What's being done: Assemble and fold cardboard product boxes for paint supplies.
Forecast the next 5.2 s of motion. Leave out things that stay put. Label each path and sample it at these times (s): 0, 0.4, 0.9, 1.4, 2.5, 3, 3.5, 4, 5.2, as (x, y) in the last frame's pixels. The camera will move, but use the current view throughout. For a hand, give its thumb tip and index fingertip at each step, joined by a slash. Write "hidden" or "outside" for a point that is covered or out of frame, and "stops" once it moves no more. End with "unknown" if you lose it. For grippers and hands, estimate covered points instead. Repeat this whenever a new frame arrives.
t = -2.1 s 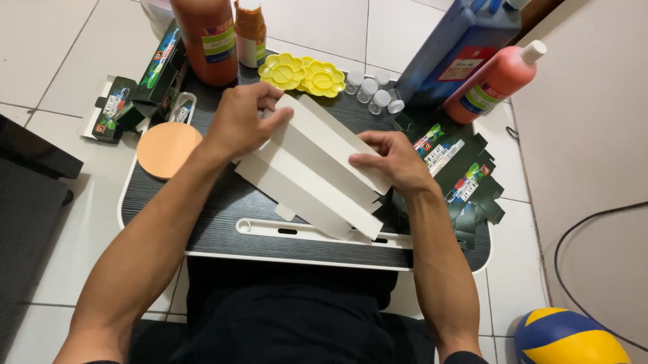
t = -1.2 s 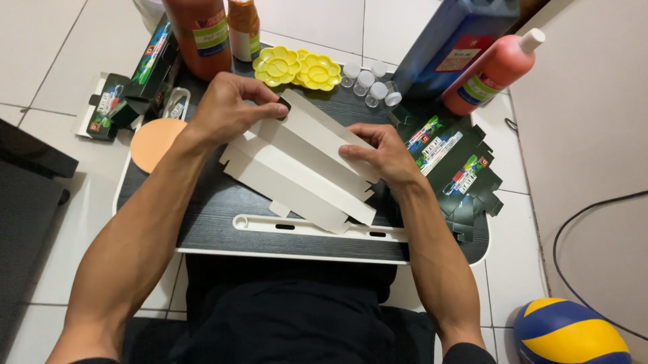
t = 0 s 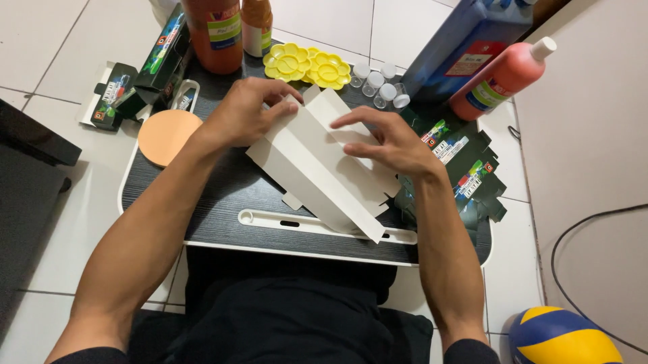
unfolded toothpaste carton with white inside: (324, 164) (320, 160) (330, 163) (326, 170) (327, 156) (331, 178) (334, 179) (329, 185) (335, 169)
left hand: (295, 103)/(301, 97) (300, 102)/(290, 102) (300, 116)/(305, 109) (302, 119)/(303, 120) (291, 103)/(290, 86) (305, 122)/(298, 115) (317, 124)/(318, 115) (308, 137)/(304, 131) (290, 87)/(293, 76)
right hand: (344, 145)/(333, 123) (329, 137)/(320, 101) (342, 139)/(335, 97) (339, 151)/(326, 108) (349, 128)/(351, 93) (339, 105)/(343, 101) (338, 99)/(338, 99) (327, 103)/(329, 101) (337, 127)/(341, 102)

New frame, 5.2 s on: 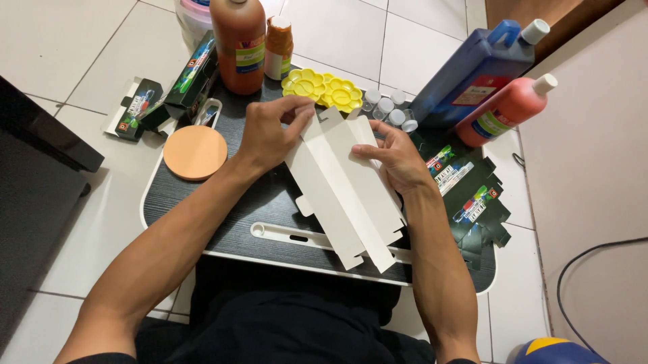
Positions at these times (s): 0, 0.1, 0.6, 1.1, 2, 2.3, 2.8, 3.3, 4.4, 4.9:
unfolded toothpaste carton with white inside: (347, 188) (348, 189) (350, 191) (341, 189) (339, 185) (344, 170) (351, 176) (348, 176) (347, 140) (338, 152)
left hand: (310, 111)/(313, 102) (311, 110)/(310, 102) (307, 107)/(307, 124) (309, 118)/(307, 115) (301, 101)/(302, 117) (313, 127)/(308, 108) (319, 130)/(317, 128) (315, 129)/(312, 134) (312, 127)/(319, 113) (295, 119)/(290, 102)
right hand: (351, 149)/(355, 126) (354, 149)/(357, 127) (360, 147)/(361, 125) (352, 151)/(353, 129) (349, 150)/(353, 130) (364, 135)/(369, 121) (365, 137)/(370, 122) (360, 142)/(367, 124) (432, 110)/(409, 119) (391, 134)/(399, 131)

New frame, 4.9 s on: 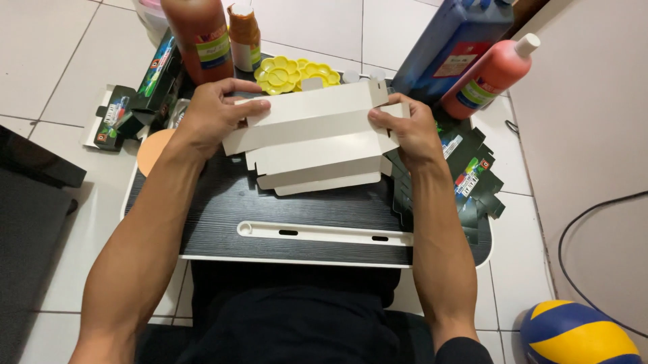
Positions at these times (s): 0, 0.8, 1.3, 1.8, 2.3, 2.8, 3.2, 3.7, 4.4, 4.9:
unfolded toothpaste carton with white inside: (316, 136) (313, 177) (314, 178) (311, 188) (306, 186) (308, 178) (311, 178) (315, 191) (321, 181) (325, 183)
left hand: (266, 107)/(260, 89) (288, 117)/(278, 105) (293, 112)/(293, 115) (291, 133)/(288, 123) (301, 112)/(298, 114) (291, 124)/(288, 123) (302, 104)/(297, 96) (304, 139)/(303, 90) (305, 128)/(299, 117) (302, 129)/(322, 127)
right hand: (368, 112)/(377, 108) (330, 151)/(320, 136) (332, 148)/(322, 132) (330, 158)/(319, 142) (328, 158)/(315, 141) (331, 151)/(326, 136) (332, 151)/(328, 137) (328, 127)/(322, 123) (339, 114)/(341, 115) (341, 113)/(342, 114)

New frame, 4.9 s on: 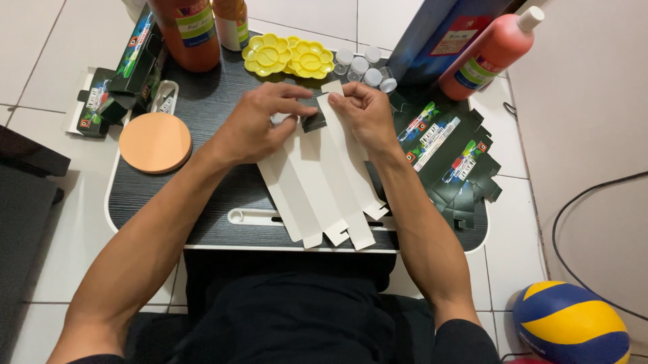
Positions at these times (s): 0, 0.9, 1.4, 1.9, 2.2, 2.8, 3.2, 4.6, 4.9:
unfolded toothpaste carton with white inside: (319, 172) (308, 177) (307, 174) (311, 160) (306, 164) (304, 165) (305, 166) (308, 168) (319, 174)
left hand: (293, 115)/(314, 113) (295, 126)/(290, 128) (294, 136)/(285, 133) (290, 98)/(286, 87) (274, 79)/(277, 69) (276, 75)/(277, 77) (281, 85)/(277, 82) (293, 121)/(292, 103) (304, 119)/(301, 124)
right hand: (335, 97)/(336, 98) (309, 128)/(311, 128) (312, 124)/(314, 122) (317, 112)/(321, 114) (317, 115)/(317, 113) (317, 117)/(318, 114) (316, 119)/(319, 118) (316, 112)/(322, 98) (321, 110)/(329, 104)

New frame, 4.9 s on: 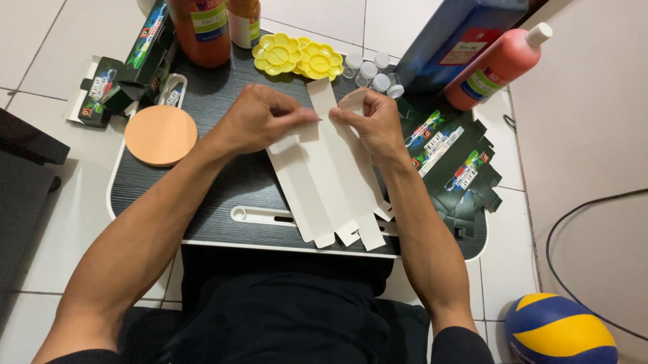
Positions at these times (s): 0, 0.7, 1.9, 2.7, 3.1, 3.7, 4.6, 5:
unfolded toothpaste carton with white inside: (327, 174) (324, 175) (321, 173) (329, 163) (330, 165) (327, 166) (315, 139) (319, 136)
left hand: (316, 118)/(313, 123) (312, 127)/(305, 136) (311, 117)/(302, 123) (299, 113)/(300, 102) (300, 113)/(301, 111) (303, 123)/(300, 116) (286, 90)/(286, 89) (300, 94)/(299, 82)
right hand: (332, 110)/(340, 106) (329, 110)/(336, 104) (331, 108)/(340, 103) (343, 101)/(352, 99) (339, 102)/(351, 98) (341, 103)/(350, 98) (351, 90)/(361, 90) (354, 85)/(364, 87)

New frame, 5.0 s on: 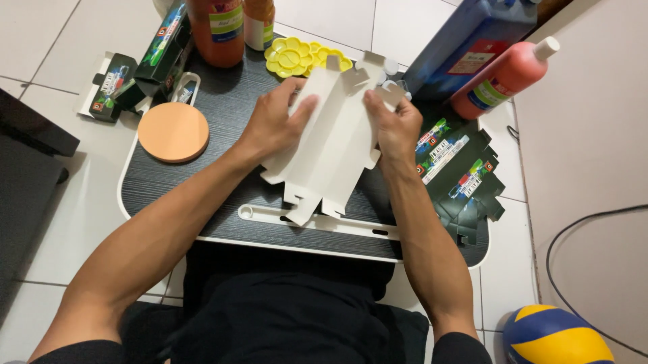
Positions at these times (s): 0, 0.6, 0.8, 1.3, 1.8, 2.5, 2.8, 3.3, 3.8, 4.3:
unfolded toothpaste carton with white inside: (329, 140) (313, 169) (315, 137) (326, 120) (343, 92) (328, 115) (330, 121) (336, 112) (338, 110) (332, 128)
left hand: (313, 98)/(312, 86) (309, 151)/(327, 125) (302, 94)/(297, 77) (292, 99)/(295, 85) (314, 94)/(307, 96) (325, 104)/(318, 102) (347, 127)/(327, 114) (344, 120)/(329, 108) (322, 87)/(325, 103) (324, 85)/(322, 74)
right hand: (366, 91)/(375, 94) (349, 134)/(351, 97) (360, 113)/(370, 109) (381, 94)/(385, 89) (372, 96)/(394, 82) (353, 100)/(348, 88) (340, 100)/(325, 108) (346, 100)/(334, 106) (349, 94)/(348, 93) (349, 112)/(363, 92)

